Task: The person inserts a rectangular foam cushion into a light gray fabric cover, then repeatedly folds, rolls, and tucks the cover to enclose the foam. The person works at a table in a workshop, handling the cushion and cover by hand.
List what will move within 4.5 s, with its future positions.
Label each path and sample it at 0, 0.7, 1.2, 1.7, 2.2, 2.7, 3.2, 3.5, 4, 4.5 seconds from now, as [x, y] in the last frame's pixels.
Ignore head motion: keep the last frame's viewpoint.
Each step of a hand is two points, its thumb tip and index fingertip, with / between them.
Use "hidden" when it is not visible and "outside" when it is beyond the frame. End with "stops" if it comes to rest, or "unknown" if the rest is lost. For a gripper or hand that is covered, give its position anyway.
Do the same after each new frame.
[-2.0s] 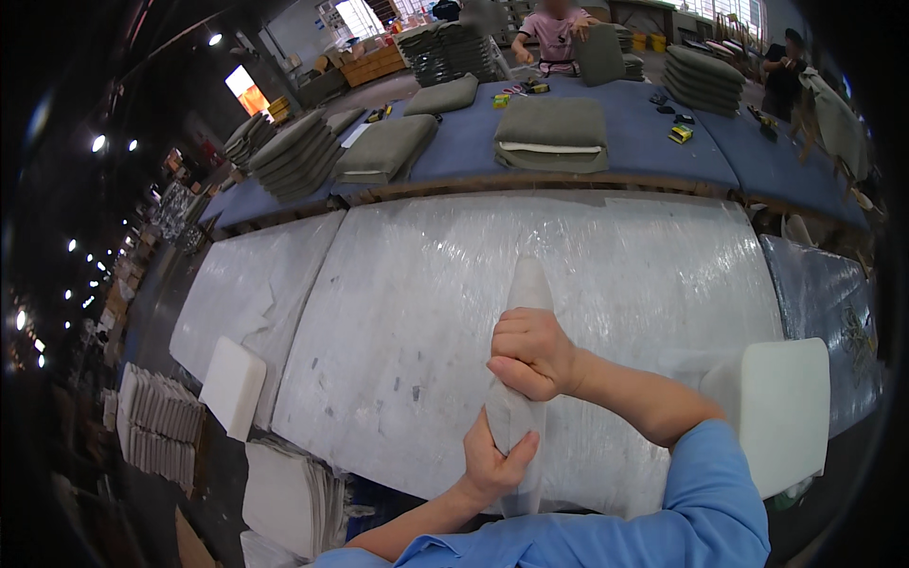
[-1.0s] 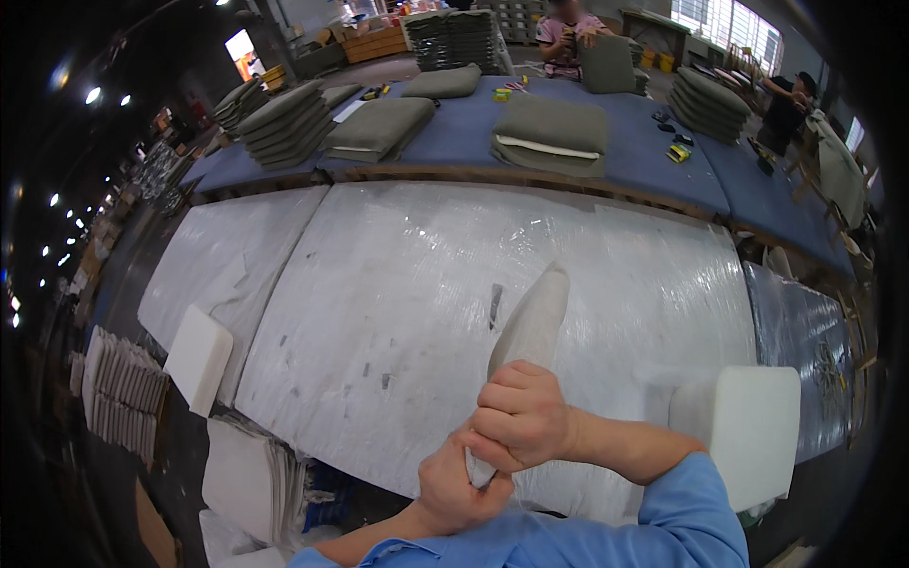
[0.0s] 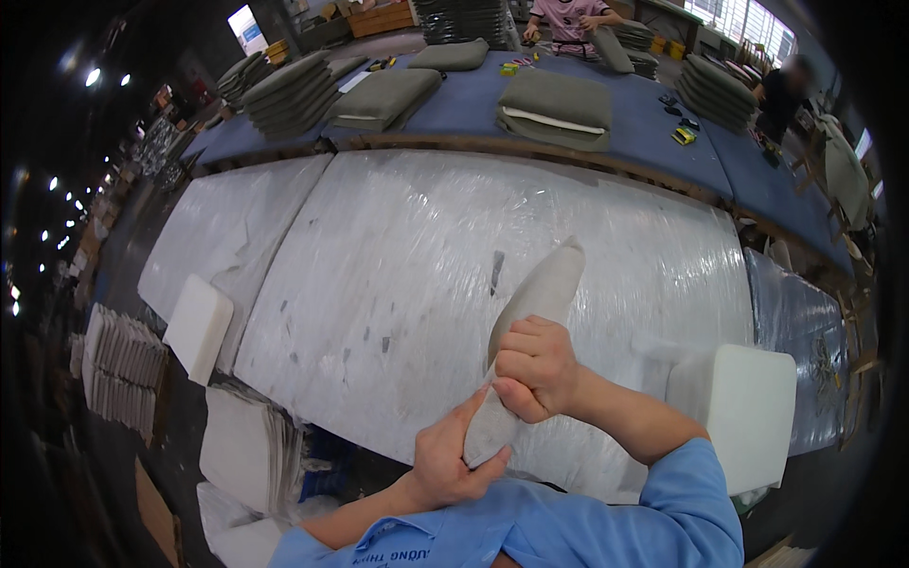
foam cushion in light gray fabric cover: [523, 341] [527, 399] [525, 395] [534, 387] [552, 371] [541, 362] [574, 362] [560, 367] [528, 372] [513, 359]
left hand: [506, 451]/[486, 392] [523, 410]/[532, 373] [494, 387]/[501, 370] [488, 400]/[489, 384] [557, 351]/[567, 328] [482, 392]/[482, 395] [518, 358]/[504, 295] [539, 371]/[534, 329] [497, 358]/[495, 342] [471, 401]/[446, 364]
right hand: [494, 388]/[519, 377] [548, 452]/[550, 432] [574, 432]/[528, 409] [512, 491]/[511, 455] [559, 481]/[545, 437] [540, 445]/[523, 419] [524, 342]/[527, 291] [539, 377]/[561, 323] [518, 334]/[533, 345] [562, 316]/[555, 306]

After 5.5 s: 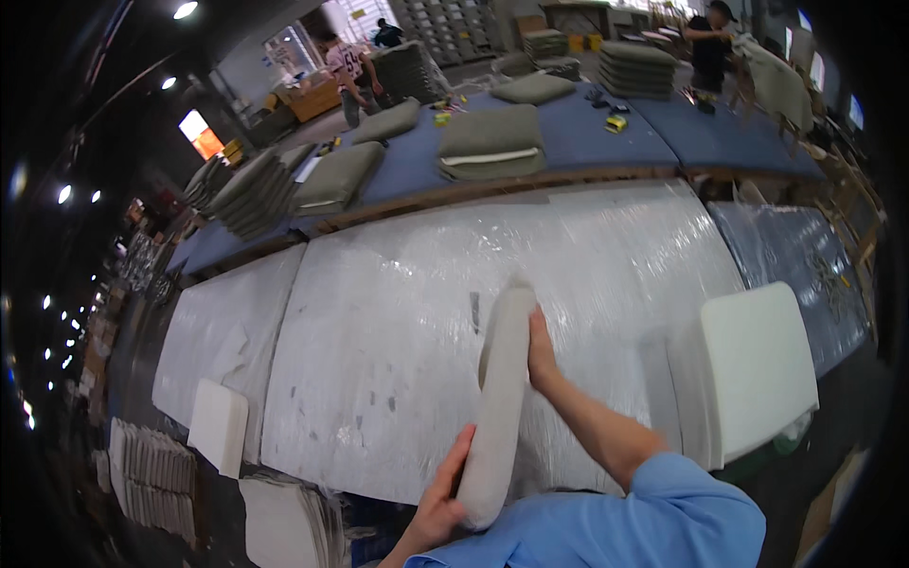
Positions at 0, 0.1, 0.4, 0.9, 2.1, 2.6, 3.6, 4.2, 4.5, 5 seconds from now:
foam cushion in light gray fabric cover: [500, 400] [503, 400] [473, 408] [475, 423] [466, 408] [467, 409] [458, 410] [473, 406] [471, 402] [482, 407]
left hand: [485, 508]/[484, 452] [452, 490]/[471, 430] [460, 428]/[451, 378] [450, 349]/[448, 325] [440, 292]/[449, 303] [432, 285]/[450, 299] [433, 298]/[437, 267] [458, 316]/[479, 303] [462, 318]/[472, 322] [477, 301]/[488, 317]
right hand: [528, 313]/[519, 297] [535, 312]/[527, 298] [488, 338]/[486, 314] [479, 313]/[482, 295] [476, 302]/[485, 332] [481, 311]/[487, 333] [459, 334]/[471, 286] [491, 302]/[492, 314] [474, 305]/[486, 320] [477, 287]/[494, 305]

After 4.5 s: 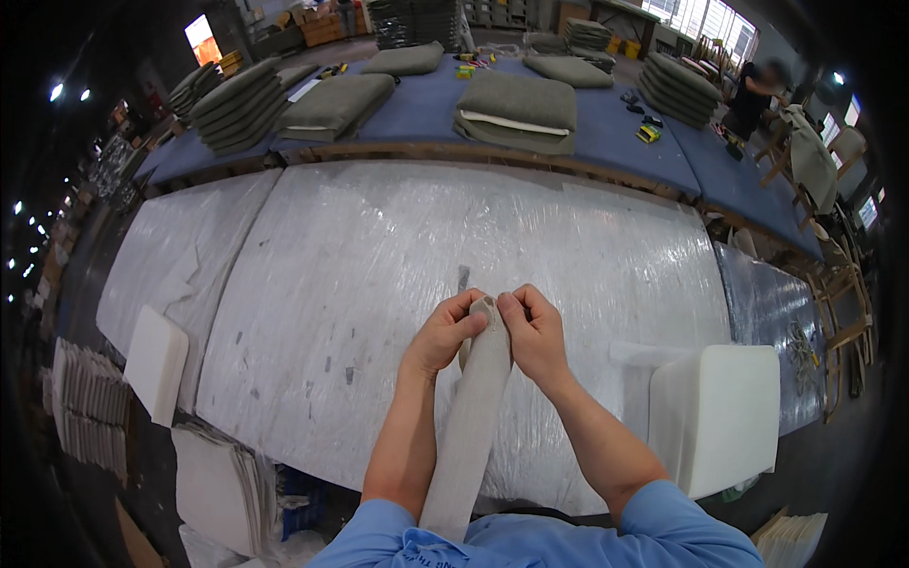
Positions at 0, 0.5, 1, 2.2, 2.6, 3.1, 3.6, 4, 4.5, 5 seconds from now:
foam cushion in light gray fabric cover: [473, 412] [480, 415] [475, 430] [508, 503] [509, 508] [498, 509] [501, 495] [488, 493] [489, 519] [492, 511]
left hand: [485, 309]/[491, 314] [501, 289]/[509, 312] [481, 320]/[482, 307] [431, 482]/[408, 456] [441, 440]/[437, 439] [457, 442]/[449, 441] [451, 427]/[445, 435] [449, 431]/[439, 432] [447, 441]/[443, 443] [449, 435]/[445, 437]
right hand: [502, 296]/[509, 316] [504, 272]/[516, 297] [473, 437]/[477, 427] [591, 457]/[584, 452] [579, 472]/[581, 456] [469, 430]/[479, 433] [466, 418]/[470, 426] [470, 440]/[477, 431] [504, 416]/[514, 425] [509, 414]/[519, 419]

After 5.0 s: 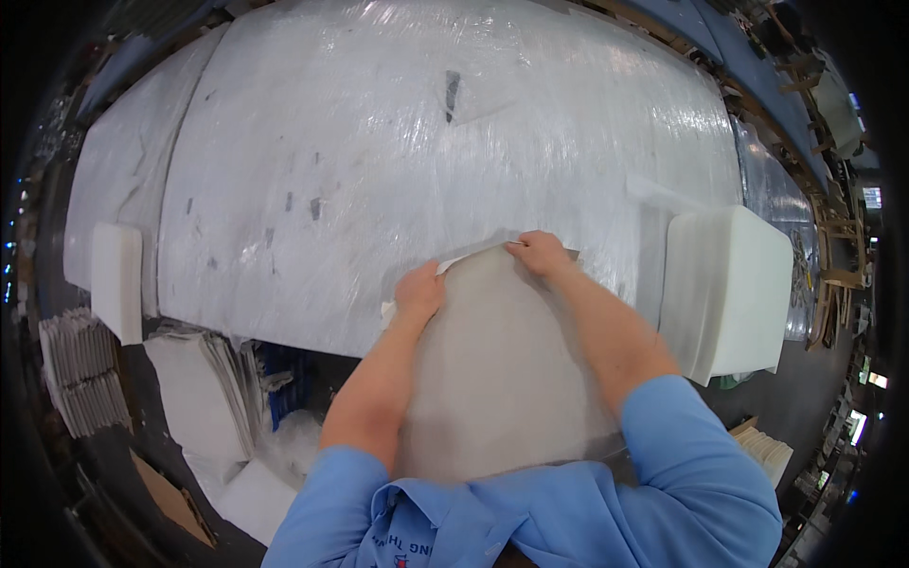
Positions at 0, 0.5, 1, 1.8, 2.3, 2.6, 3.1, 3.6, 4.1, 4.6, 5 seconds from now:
foam cushion in light gray fabric cover: [497, 369] [495, 376] [494, 362] [502, 360] [497, 357] [466, 322] [504, 300] [485, 293] [490, 272] stops
left hand: [439, 274]/[434, 277] [405, 292]/[403, 291] [415, 270]/[407, 278] [416, 262]/[410, 273] [380, 368]/[411, 363] [331, 360]/[332, 296] [533, 322]/[460, 230] [494, 146]/[436, 95] [459, 79]/[467, 62] [447, 86]/[465, 79] [450, 68]/[471, 86]
right hand: [511, 246]/[522, 252] [539, 245]/[546, 256] [539, 235]/[543, 244] [540, 230]/[545, 240] [566, 288]/[583, 275] [554, 259]/[543, 258] [552, 251]/[510, 215] [523, 190]/[555, 131] [536, 69]/[524, 78] [524, 42]/[511, 76] [502, 22]/[496, 71]

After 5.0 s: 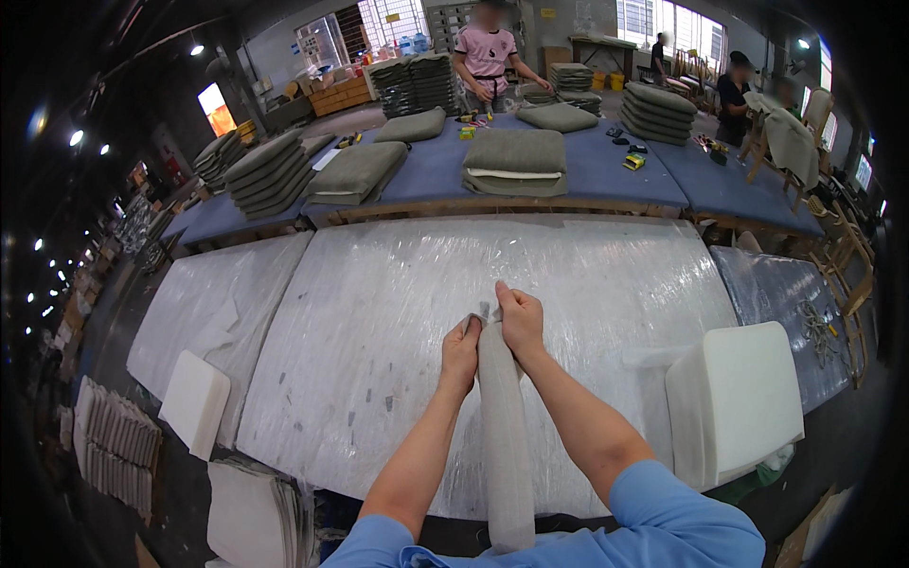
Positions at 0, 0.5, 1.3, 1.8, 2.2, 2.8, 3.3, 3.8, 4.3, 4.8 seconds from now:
left hand: [476, 315]/[488, 323] [472, 316]/[479, 329] [484, 305]/[486, 324] [479, 308]/[487, 320] [496, 307]/[501, 316] [483, 286]/[498, 294] [438, 306]/[444, 299] [468, 294]/[467, 283] [486, 356]/[468, 332] [488, 492]/[470, 449]
right hand: [500, 282]/[501, 313] [511, 303]/[509, 318] [504, 298]/[498, 319] [503, 304]/[500, 329] [506, 304]/[499, 325] [499, 290]/[491, 276] [502, 306]/[500, 287] [503, 320]/[499, 299] [513, 355]/[508, 333] [521, 425]/[512, 406]

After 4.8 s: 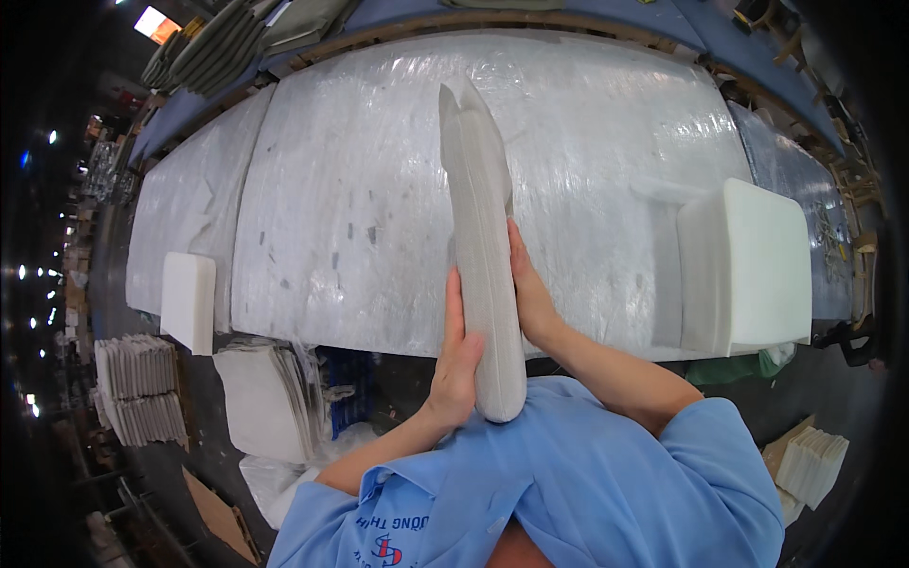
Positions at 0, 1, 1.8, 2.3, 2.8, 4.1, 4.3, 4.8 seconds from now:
foam cushion in light gray fabric cover: [484, 256] [511, 230] [483, 233] [493, 210] [499, 218] [501, 232] [503, 228] [498, 220]
left hand: [478, 331]/[455, 274] [512, 268]/[493, 217] [424, 75]/[445, 73] [467, 52]/[478, 59] [498, 100]/[504, 103] [500, 95]/[515, 113] [498, 111]/[505, 100] [504, 94]/[513, 110]
right hand: [517, 244]/[506, 223] [530, 317]/[544, 258] [480, 62]/[475, 57] [520, 85]/[507, 77] [524, 80]/[519, 97] [517, 65]/[527, 90] [538, 63]/[536, 99] [528, 60]/[534, 91]

